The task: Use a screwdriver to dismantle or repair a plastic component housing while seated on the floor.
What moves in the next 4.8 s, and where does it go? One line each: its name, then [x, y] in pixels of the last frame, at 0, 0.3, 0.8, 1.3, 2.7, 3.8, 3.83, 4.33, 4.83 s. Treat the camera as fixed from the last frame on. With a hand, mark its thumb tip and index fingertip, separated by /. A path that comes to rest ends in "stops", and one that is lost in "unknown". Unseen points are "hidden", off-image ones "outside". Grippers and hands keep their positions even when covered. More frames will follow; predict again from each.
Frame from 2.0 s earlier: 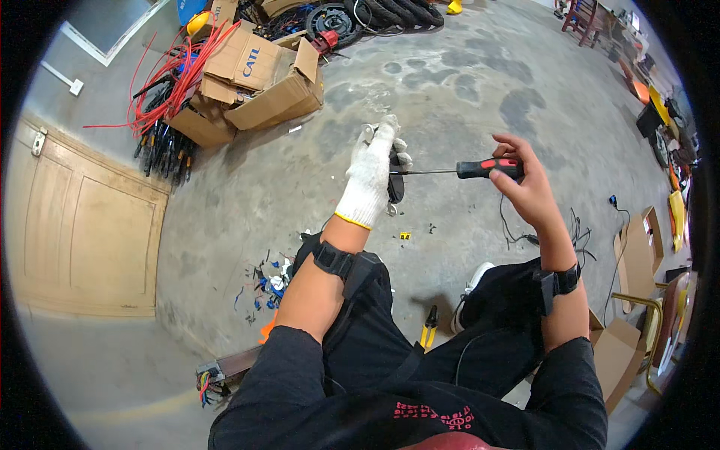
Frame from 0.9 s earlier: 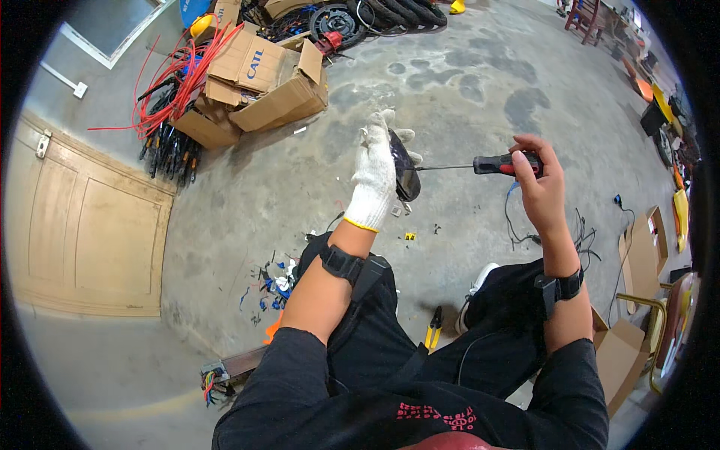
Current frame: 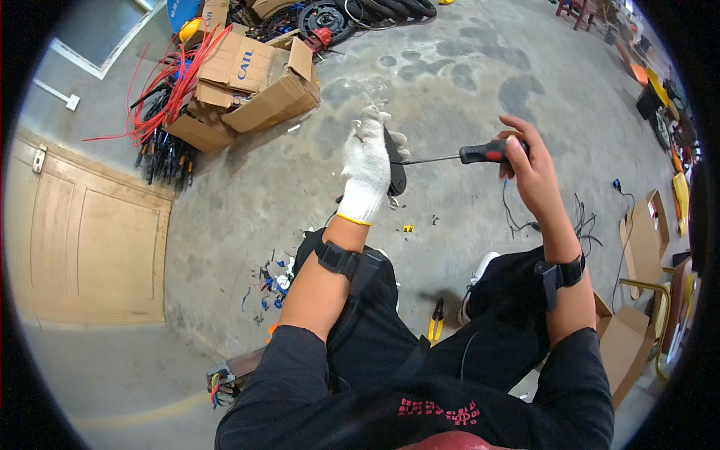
black and red screwdriver: [470, 154] [474, 150] [474, 151] [479, 152] [469, 222] [465, 222] [465, 222] [456, 187] [476, 211]
black plastic component housing: [395, 165] [394, 161] [393, 163] [394, 164] [423, 172] [425, 178] [424, 178] [423, 180] [418, 174]
left hand: [368, 109]/[387, 120] [358, 109]/[388, 119] [354, 108]/[387, 120] [355, 108]/[389, 120] [402, 146]/[425, 125] [413, 147]/[433, 131] [412, 146]/[433, 131] [402, 129]/[427, 132] [400, 123]/[417, 126]
right hand: [508, 137]/[502, 127] [513, 137]/[511, 114] [515, 136]/[509, 119] [512, 130]/[507, 125] [435, 173]/[436, 180] [436, 178]/[436, 184] [436, 178]/[436, 183] [439, 187]/[443, 183] [453, 167]/[453, 170]

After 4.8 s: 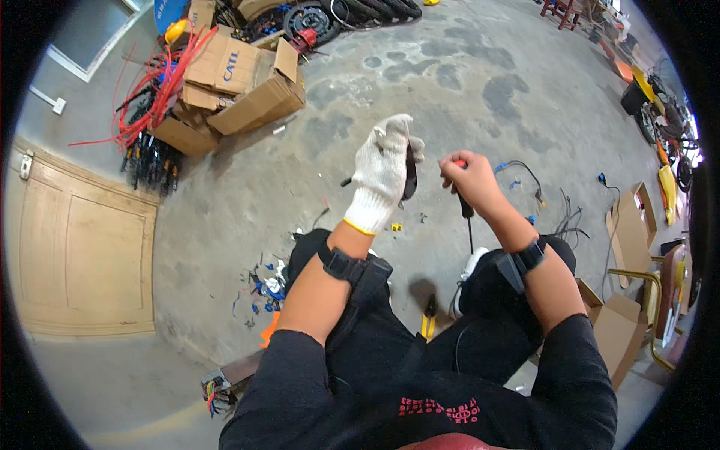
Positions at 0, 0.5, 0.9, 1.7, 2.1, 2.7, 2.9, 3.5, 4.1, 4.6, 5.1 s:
black and red screwdriver: [466, 207] [460, 258] [467, 230] [480, 150] [503, 122] [489, 136] [489, 137] [461, 143] [446, 149] stops
black plastic component housing: [409, 171] [411, 175] [427, 160] [397, 160] [398, 167] [398, 171] [404, 170] [394, 171] [382, 177] [384, 173] [379, 176]
left hand: [393, 121]/[408, 124] [382, 105]/[401, 123] [392, 92]/[418, 113] [367, 109]/[397, 127] [370, 112]/[411, 128] [376, 113]/[414, 133] [381, 113]/[418, 132] [377, 114]/[395, 133] [371, 120]/[379, 132] [376, 121]/[377, 135] [370, 115]/[375, 130]
right hand: [442, 164]/[442, 168] [462, 231]/[460, 237] [486, 204]/[483, 209] [488, 130]/[489, 131] [535, 107]/[546, 97] [524, 125]/[538, 112] [522, 126]/[537, 111] [492, 144]/[497, 125] [480, 147]/[482, 131] [480, 143]/[482, 141] [481, 132]/[474, 137]

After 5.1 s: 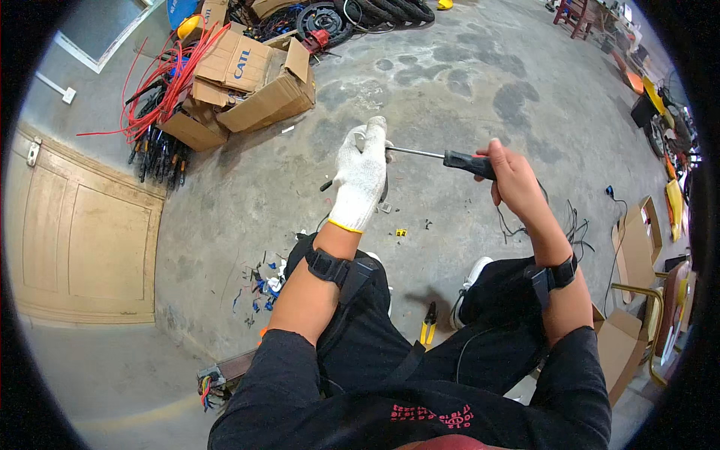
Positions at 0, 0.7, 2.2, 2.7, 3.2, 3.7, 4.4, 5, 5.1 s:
black and red screwdriver: [456, 160] [455, 152] [461, 151] [462, 146] [458, 147] [460, 151] [461, 150] [465, 149] [467, 150]
left hand: [378, 120]/[383, 135] [375, 121]/[382, 134] [361, 114]/[384, 136] [368, 116]/[383, 138] [362, 114]/[382, 135] [364, 116]/[382, 138] [367, 117]/[385, 138] stops
right hand: [490, 141]/[483, 146] [477, 159]/[486, 128] [497, 143]/[495, 128] [502, 147]/[505, 119] [497, 144]/[501, 117] [493, 143]/[491, 129] [494, 147]/[495, 127] stops

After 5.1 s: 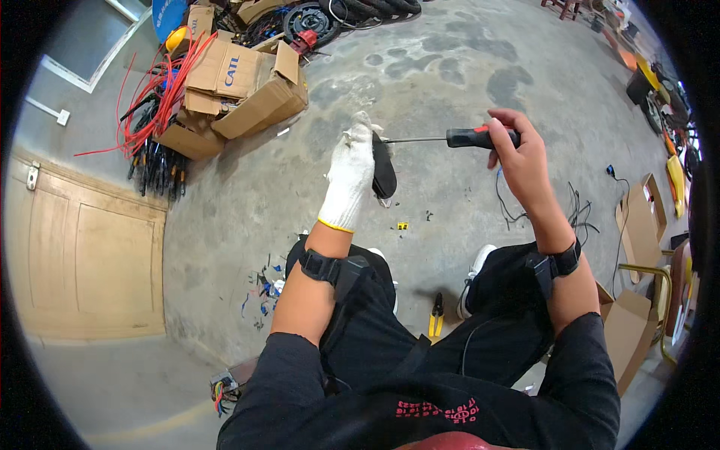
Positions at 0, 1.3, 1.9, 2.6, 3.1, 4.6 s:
black and red screwdriver: [458, 137] [455, 142] [476, 141] [454, 178] [447, 181] [489, 205]
black plastic component housing: [382, 169] [382, 177] [383, 176] [409, 192] [411, 197] [407, 187]
left hand: [359, 112]/[381, 133] [370, 120]/[382, 137] [364, 122]/[385, 139] [400, 127]/[426, 160] [406, 133]/[429, 168] [395, 125]/[419, 156]
right hand: [489, 131]/[490, 111] [488, 127]/[488, 114] [507, 121]/[510, 109] [435, 181]/[434, 168] [436, 185]/[436, 175] [453, 157]/[455, 151]

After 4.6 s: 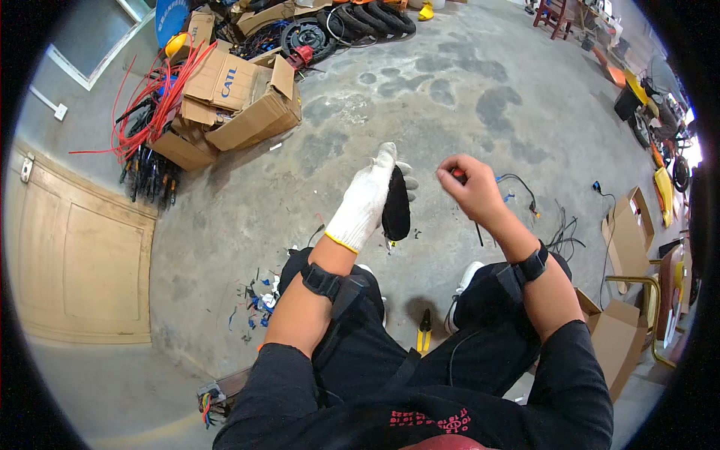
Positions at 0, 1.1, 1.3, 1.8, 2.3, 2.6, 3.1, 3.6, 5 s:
black and red screwdriver: [475, 220] [456, 248] [459, 236] [475, 206] [475, 127] [460, 130] [459, 130] [450, 136] [443, 154]
black plastic component housing: [396, 204] [378, 204] [384, 205] [374, 182] [377, 183] [387, 179] [388, 176] [383, 180] [372, 194]
left hand: [387, 144]/[408, 175] [361, 134]/[378, 159] [364, 139]/[376, 163] [346, 123]/[379, 139] [328, 123]/[389, 139] [338, 120]/[391, 135] [346, 118]/[394, 133] [343, 123]/[390, 139] [386, 160]/[379, 151]
right hand: [440, 175]/[442, 169] [461, 227]/[461, 231] [458, 220]/[456, 225] [481, 202]/[483, 192] [508, 117]/[507, 115] [497, 117]/[501, 113] [492, 118]/[499, 111] [481, 134]/[496, 119] [475, 145]/[473, 152]

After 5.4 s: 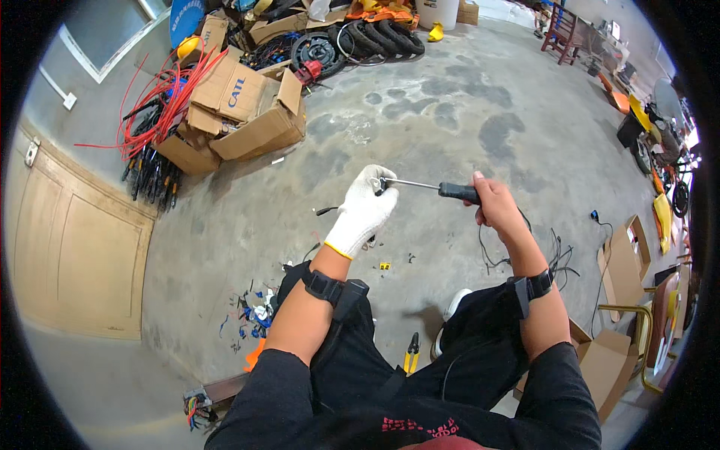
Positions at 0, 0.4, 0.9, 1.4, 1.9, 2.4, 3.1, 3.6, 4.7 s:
black plastic component housing: [378, 214] [380, 221] [374, 222] [372, 226] [370, 226] [369, 227] [371, 227] [368, 228] [365, 229]
right hand: [474, 176]/[468, 194] [488, 168]/[484, 170] [468, 193]/[467, 186] [470, 181]/[469, 179] [484, 179]/[487, 158] [472, 178]/[475, 162] [481, 177]/[488, 152] [474, 172]/[474, 163] [469, 181]/[471, 176]

